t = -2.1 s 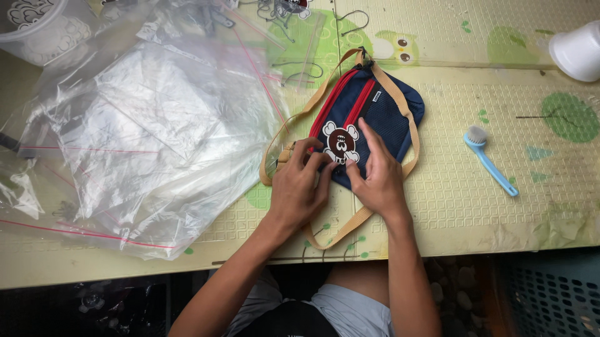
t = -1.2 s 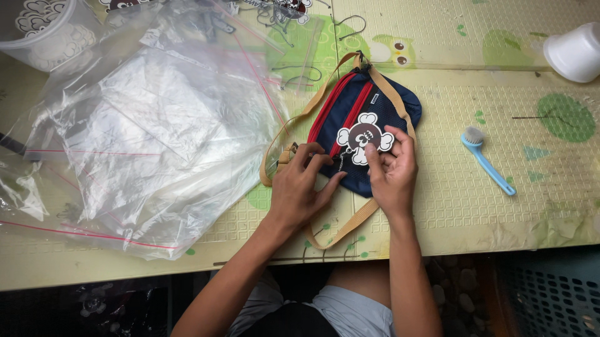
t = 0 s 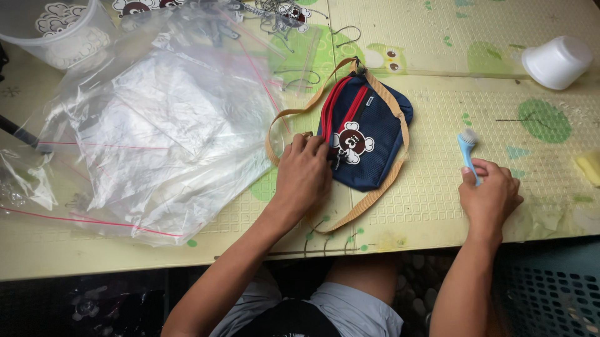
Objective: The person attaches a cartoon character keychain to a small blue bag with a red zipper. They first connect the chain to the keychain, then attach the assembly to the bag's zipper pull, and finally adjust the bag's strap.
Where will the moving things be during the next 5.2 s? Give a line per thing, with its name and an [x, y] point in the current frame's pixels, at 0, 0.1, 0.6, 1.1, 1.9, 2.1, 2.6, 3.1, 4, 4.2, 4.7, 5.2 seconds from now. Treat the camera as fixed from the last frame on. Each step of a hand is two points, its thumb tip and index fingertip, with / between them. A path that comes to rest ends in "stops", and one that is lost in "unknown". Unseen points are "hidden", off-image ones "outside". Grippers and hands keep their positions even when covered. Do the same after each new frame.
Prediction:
navy bag with red zippers and tan strap: [367, 129] [366, 130] [364, 134] [344, 134] [380, 137] [402, 126] [327, 108] [339, 117] [302, 121] [303, 115] [303, 115] [360, 126]
cartoon skull keychain tag: [352, 142] [356, 143] [356, 148] [331, 149] [327, 145] [325, 144] [320, 140] hidden hidden hidden hidden [312, 195]
small light blue brush: [469, 157] [469, 157] [482, 159] stops
left hand: [330, 162]/[326, 149] [330, 160]/[331, 146] [344, 122]/[335, 127] [284, 148]/[277, 134] [380, 159]/[388, 139] [353, 149]/[385, 146] [294, 58]/[299, 72] [314, 163]/[312, 161] [331, 136]/[340, 132] [334, 126]/[332, 127] [306, 141]/[307, 146] [355, 122]/[354, 128]
right hand: [466, 171]/[473, 164] [470, 171]/[470, 165] [293, 227]/[311, 196] [326, 199]/[333, 195] [371, 168]/[407, 91] [382, 156]/[383, 119] [474, 160]/[490, 142] [467, 210]/[465, 193] [414, 270]/[438, 277] [417, 282]/[428, 282] [424, 256]/[424, 256] [348, 147]/[352, 148]

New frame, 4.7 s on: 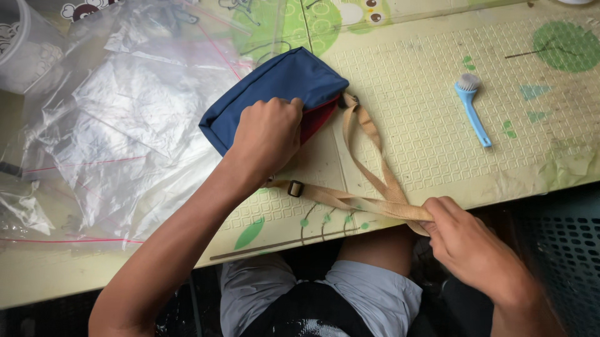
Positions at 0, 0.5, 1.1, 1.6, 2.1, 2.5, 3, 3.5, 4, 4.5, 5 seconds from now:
navy bag with red zippers and tan strap: [272, 95] [327, 99] [341, 98] [321, 105] [303, 100] [296, 96] [322, 122] [343, 125] [347, 145] [349, 140] [355, 97]
cartoon skull keychain tag: hidden [286, 184] [285, 210] [282, 194] [282, 191] [281, 187] [291, 204] [300, 197] [304, 205] [305, 203] hidden
left hand: [283, 124]/[283, 128] [318, 95]/[319, 102] [346, 108]/[345, 111] [316, 67]/[296, 89] [298, 50]/[283, 80] [283, 40]/[271, 73] [339, 82]/[336, 108] [342, 73]/[333, 99] [361, 91]/[359, 117] [368, 115]/[370, 108] [303, 136]/[319, 135]
right hand: [428, 226]/[428, 226] [320, 124]/[326, 124] [321, 135]/[322, 140] [306, 177]/[302, 139] [287, 151]/[292, 152] [357, 155]/[426, 79] [346, 117]/[360, 112] [459, 122]/[470, 105] [391, 129]/[414, 120] [385, 115]/[401, 105] [390, 92]/[432, 75]

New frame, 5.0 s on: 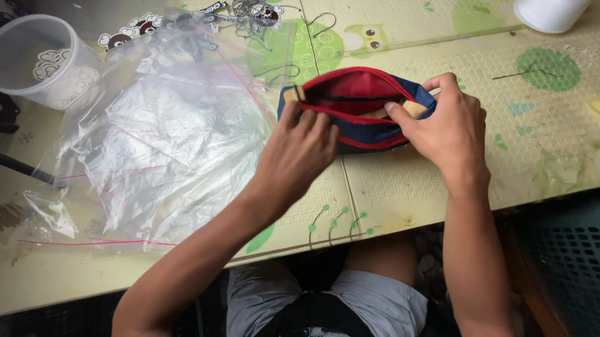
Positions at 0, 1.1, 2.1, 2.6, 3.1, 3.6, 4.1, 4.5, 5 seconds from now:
navy bag with red zippers and tan strap: [358, 110] [363, 124] [356, 127] [357, 116] [355, 113] [361, 112] [356, 111] [364, 117] [368, 137]
cartoon skull keychain tag: hidden [302, 150] [300, 150] [297, 145] [294, 139] [297, 136] [300, 134] [300, 136] [306, 150]
left hand: [313, 142]/[328, 141] [320, 128]/[303, 122] [318, 115]/[296, 110] [375, 155]/[368, 124] [381, 151]/[398, 152] [384, 146]/[412, 134] [402, 138]/[410, 140] [419, 146]/[397, 137] [313, 133]/[306, 128]
right hand: [388, 105]/[425, 91] [406, 151]/[417, 121] [422, 150]/[420, 145] [413, 142]/[408, 118] [429, 140]/[410, 121] [432, 130]/[426, 123] [422, 119]/[421, 117] [422, 155]/[415, 140] [409, 165]/[419, 147]

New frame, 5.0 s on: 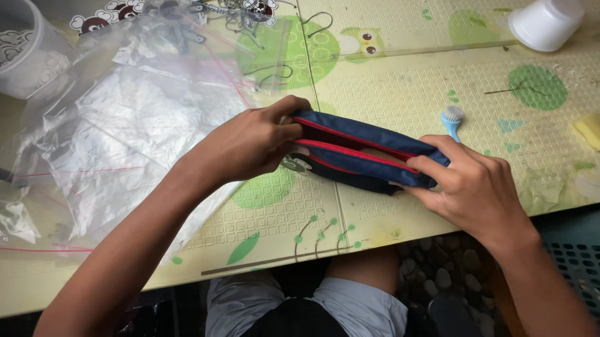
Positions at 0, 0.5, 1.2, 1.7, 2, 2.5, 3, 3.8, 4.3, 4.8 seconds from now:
navy bag with red zippers and tan strap: [361, 153] [346, 166] [340, 164] [339, 159] [331, 161] [326, 159] [337, 134] [343, 131] stops
cartoon skull keychain tag: [295, 163] [285, 183] [301, 122] stops
clear zip bag with red seal line: hidden hidden hidden hidden hidden hidden hidden hidden [164, 104] [153, 109]
left hand: [304, 146]/[297, 140] [314, 118]/[309, 112] [351, 177]/[342, 132] [355, 185]/[342, 133] [344, 203]/[325, 152] unknown
right hand: [400, 183]/[412, 166] [401, 166]/[404, 153] [349, 149]/[355, 121] [349, 150]/[358, 113] [340, 165]/[337, 139] [336, 163]/[335, 138] [328, 132]/[345, 97] [326, 127]/[344, 93] [193, 94]/[216, 52] [218, 131]/[207, 102]

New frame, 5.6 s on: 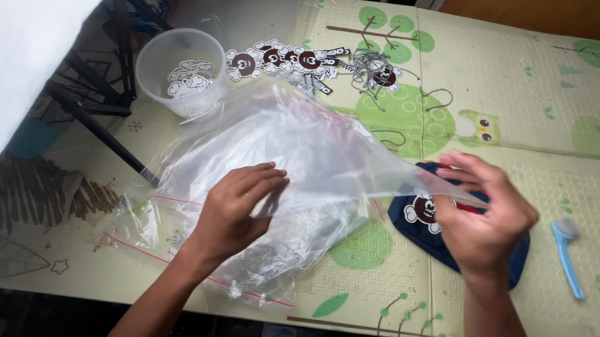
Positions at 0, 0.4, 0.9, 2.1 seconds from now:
navy bag with red zippers and tan strap: [455, 225] [455, 225] [467, 214] [454, 171]
cartoon skull keychain tag: [427, 210] [427, 210] [417, 203] [409, 163]
clear zip bag with red seal line: [333, 159] [438, 236] [407, 223] [467, 250]
left hand: [265, 198]/[284, 181] [323, 195]/[322, 194] [349, 193]/[344, 195] [398, 246]/[396, 214]
right hand: [422, 171]/[454, 152] [580, 228]/outside [519, 218]/[537, 216] [500, 185]/[523, 185]

